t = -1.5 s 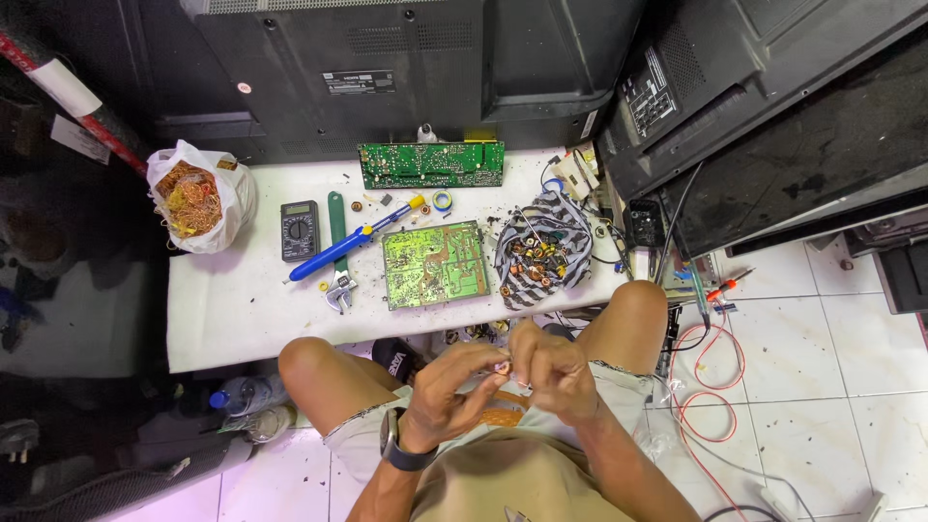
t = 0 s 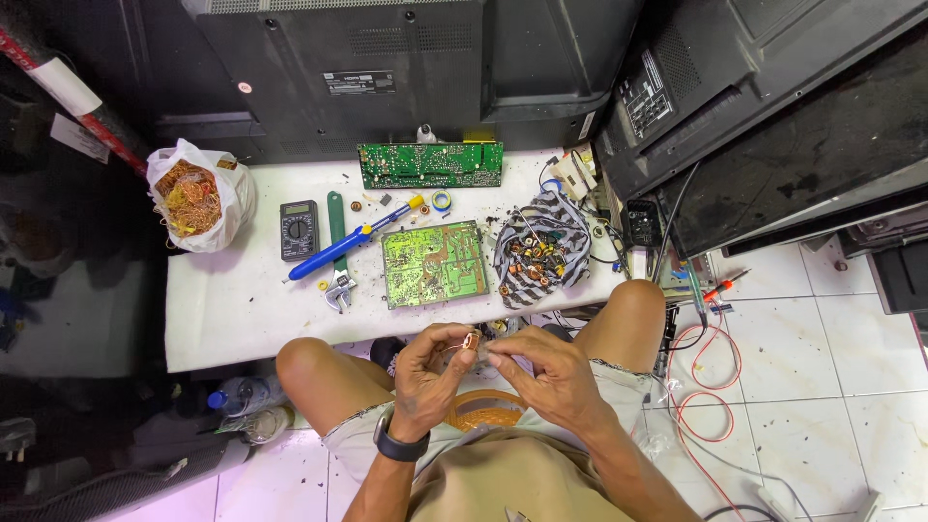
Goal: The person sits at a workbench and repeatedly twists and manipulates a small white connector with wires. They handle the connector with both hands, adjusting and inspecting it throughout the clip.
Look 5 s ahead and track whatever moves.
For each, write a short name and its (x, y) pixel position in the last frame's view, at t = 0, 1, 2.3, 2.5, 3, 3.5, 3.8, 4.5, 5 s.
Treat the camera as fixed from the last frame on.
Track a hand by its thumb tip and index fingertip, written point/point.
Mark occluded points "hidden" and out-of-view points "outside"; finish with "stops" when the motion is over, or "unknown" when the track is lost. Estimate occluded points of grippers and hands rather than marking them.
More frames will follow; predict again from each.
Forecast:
small white connector with copper wire: (473, 339) (478, 336) (470, 336) (451, 326) (473, 341) (451, 335) (460, 330) (478, 335) (476, 333)
left hand: (472, 351)/(468, 333) (479, 346)/(479, 326) (470, 343)/(470, 326) (450, 335)/(449, 316) (477, 348)/(475, 329) (453, 340)/(454, 323) (460, 339)/(462, 322) (482, 341)/(482, 321) (480, 342)/(477, 322)
right hand: (492, 362)/(489, 348) (487, 348)/(481, 313) (534, 359)/(519, 346) (512, 344)/(501, 320) (487, 347)/(481, 334) (473, 350)/(459, 337) (477, 342)/(473, 338) (490, 343)/(479, 315) (492, 337)/(487, 331)

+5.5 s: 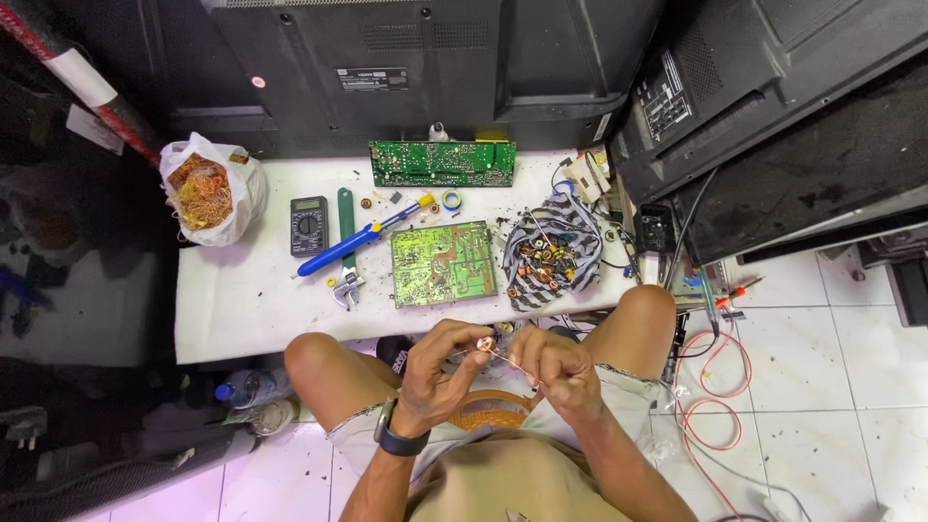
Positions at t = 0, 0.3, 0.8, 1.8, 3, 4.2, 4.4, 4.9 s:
small white connector with copper wire: (486, 344) (474, 337) (473, 340) (479, 341) (460, 329) (471, 336) stops
left hand: (485, 351)/(488, 333) (475, 345)/(473, 327) (475, 348)/(475, 331) (482, 349)/(483, 331) (459, 338)/(458, 317) (470, 344)/(471, 327) stops
right hand: (541, 383)/(552, 390) (500, 379)/(492, 374) (497, 355)/(494, 345) (495, 354)/(486, 335) (514, 398)/(521, 396) (491, 346)/(490, 335) (493, 346)/(495, 341) (493, 351)/(499, 323)

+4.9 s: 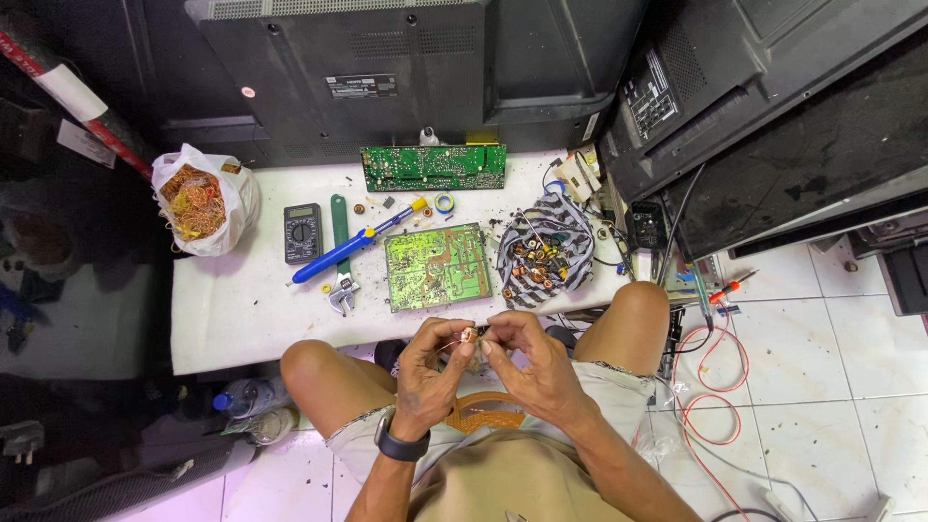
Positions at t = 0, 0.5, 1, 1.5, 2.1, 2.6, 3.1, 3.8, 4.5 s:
small white connector with copper wire: (468, 335) (473, 338) (499, 358) (479, 349) (471, 333) (449, 320) (429, 310) (406, 291) (466, 328)
left hand: (470, 344)/(470, 326) (477, 347)/(475, 330) (498, 368)/(499, 347) (479, 358)/(479, 335) (472, 339)/(472, 320) (451, 326)/(452, 312) (427, 318)/(429, 304) (410, 303)/(411, 293) (470, 340)/(459, 320)
right hand: (487, 350)/(492, 323) (485, 345)/(478, 339) (516, 374)/(523, 373) (566, 376)/(558, 384) (492, 346)/(478, 341) (491, 351)/(485, 344) (544, 370)/(531, 363) (514, 385)/(509, 375) (490, 339)/(479, 328)

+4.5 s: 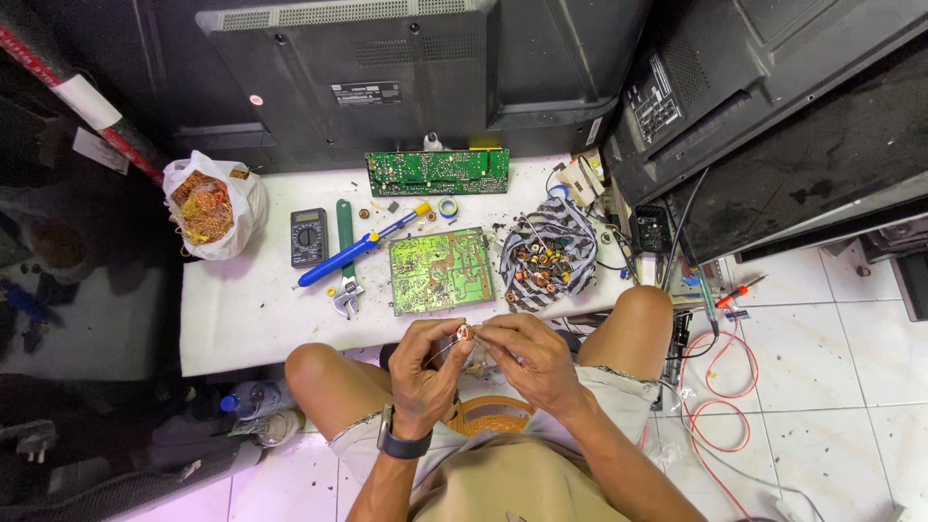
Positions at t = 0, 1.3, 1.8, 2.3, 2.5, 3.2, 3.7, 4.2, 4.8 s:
small white connector with copper wire: (464, 332) (474, 330) (470, 329) (469, 328) (467, 327) (470, 327) (475, 334) (477, 338) (484, 343)
left hand: (468, 343)/(458, 324) (479, 339)/(473, 322) (472, 338)/(468, 325) (469, 336)/(468, 323) (469, 334)/(466, 321) (472, 335)/(469, 322) (478, 342)/(473, 329) (479, 347)/(473, 332) (488, 351)/(484, 333)
right hand: (488, 343)/(477, 332) (494, 348)/(498, 326) (490, 344)/(485, 338) (484, 346)/(478, 335) (487, 344)/(482, 340) (484, 343)/(488, 348) (482, 343)/(481, 342) (492, 343)/(484, 328) (498, 333)/(498, 336)

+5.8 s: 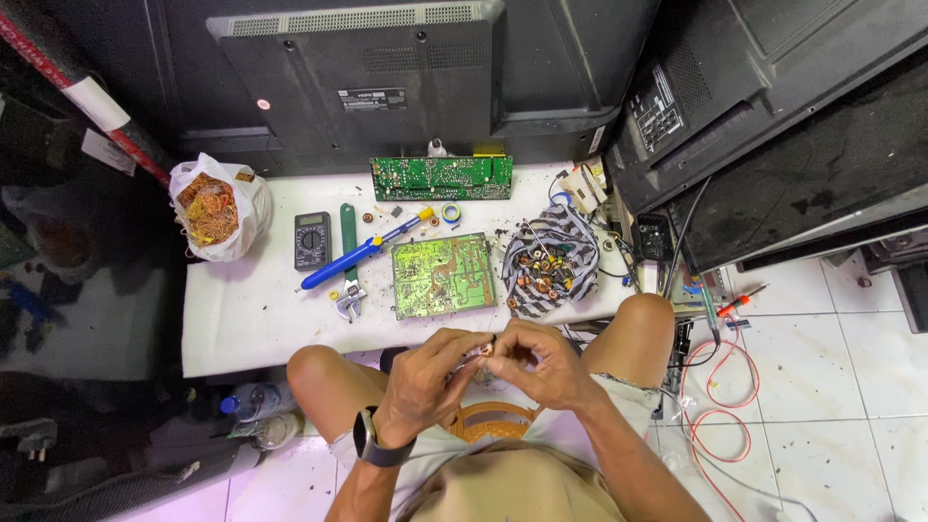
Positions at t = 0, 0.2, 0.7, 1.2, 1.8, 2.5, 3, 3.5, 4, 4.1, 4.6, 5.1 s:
small white connector with copper wire: (484, 349) (484, 350) (451, 331) (388, 308) (467, 333) (479, 340) (467, 329) (472, 337) (390, 299) (389, 302) (417, 307) (420, 321)
left hand: (479, 357)/(482, 339) (485, 361)/(485, 336) (452, 341)/(448, 320) (387, 313)/(390, 295) (474, 342)/(469, 322) (466, 346)/(480, 317) (467, 341)/(467, 314) (474, 347)/(476, 330) (393, 306)/(392, 293) (391, 310)/(396, 298) (407, 318)/(424, 304) (412, 326)/(430, 317)
right hand: (489, 361)/(499, 367) (504, 373)/(510, 377) (508, 395)/(531, 386) (535, 366)/(529, 341) (512, 336)/(516, 325) (486, 342)/(477, 331) (471, 357)/(477, 351) (485, 351)/(482, 349) (503, 376)/(502, 384) (507, 371)/(507, 379) (547, 354)/(549, 360) (543, 388)/(536, 384)

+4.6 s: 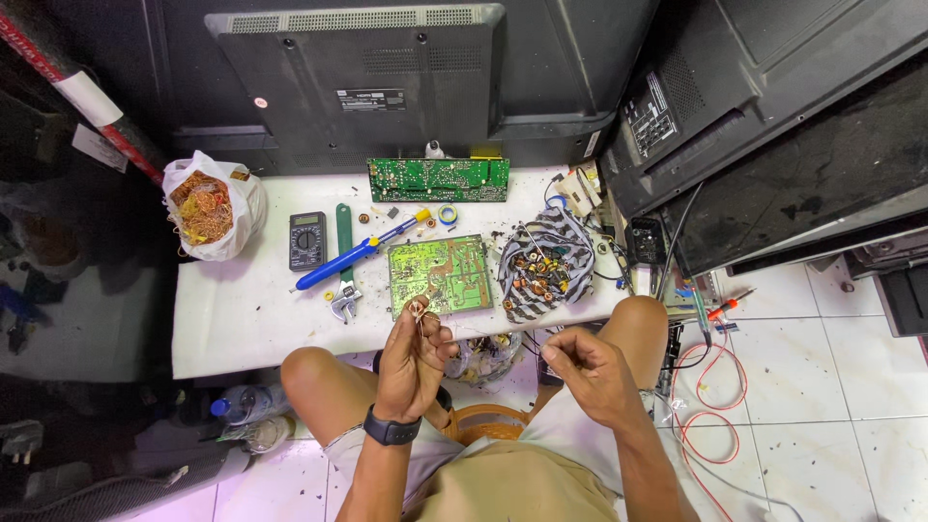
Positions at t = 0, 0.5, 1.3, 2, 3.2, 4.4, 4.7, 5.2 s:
small white connector with copper wire: (418, 306) (421, 319) (470, 349) (473, 344) (478, 329) stops
left hand: (407, 317)/(424, 303) (414, 324)/(431, 315) (475, 357)/(469, 337) (478, 353)/(470, 335) (469, 328)/(463, 350) (486, 347)/(478, 325) stops
right hand: (547, 352)/(549, 359) (545, 386)/(537, 382) (486, 354)/(484, 359) (488, 344)/(483, 348) (494, 334)/(499, 334) (496, 339)/(493, 341) (495, 340)/(490, 342) (491, 336)/(485, 336)

